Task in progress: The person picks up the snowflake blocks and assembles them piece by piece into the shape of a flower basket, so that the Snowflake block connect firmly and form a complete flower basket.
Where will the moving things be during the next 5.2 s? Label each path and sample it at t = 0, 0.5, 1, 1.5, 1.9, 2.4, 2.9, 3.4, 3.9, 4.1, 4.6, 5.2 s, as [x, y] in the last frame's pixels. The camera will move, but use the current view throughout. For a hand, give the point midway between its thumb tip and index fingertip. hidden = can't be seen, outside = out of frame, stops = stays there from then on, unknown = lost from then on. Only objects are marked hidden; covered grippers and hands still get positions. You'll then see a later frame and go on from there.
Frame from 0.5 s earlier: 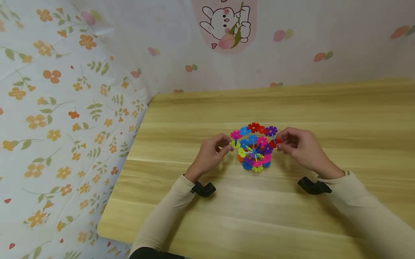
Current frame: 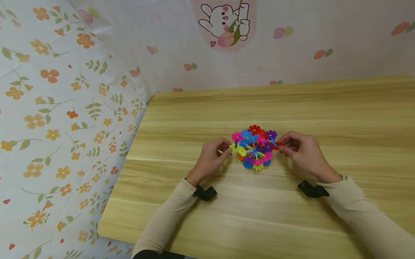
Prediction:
right hand: [282, 147] [281, 147] [284, 147] [284, 145] [283, 143] [282, 144] [278, 147] [276, 147] [278, 146] [278, 145] [275, 144] [274, 144]

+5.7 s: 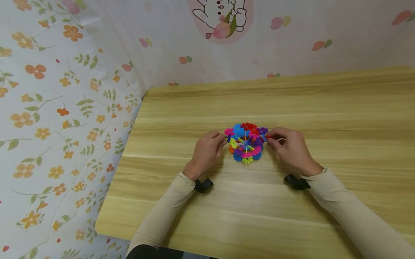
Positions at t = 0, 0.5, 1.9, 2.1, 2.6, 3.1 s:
multicolored snowflake block flower basket: [247, 143] [246, 143] [246, 143] [246, 143] [247, 143] [250, 132]
left hand: [228, 140] [229, 140] [228, 143] [228, 142] [231, 144] [237, 133]

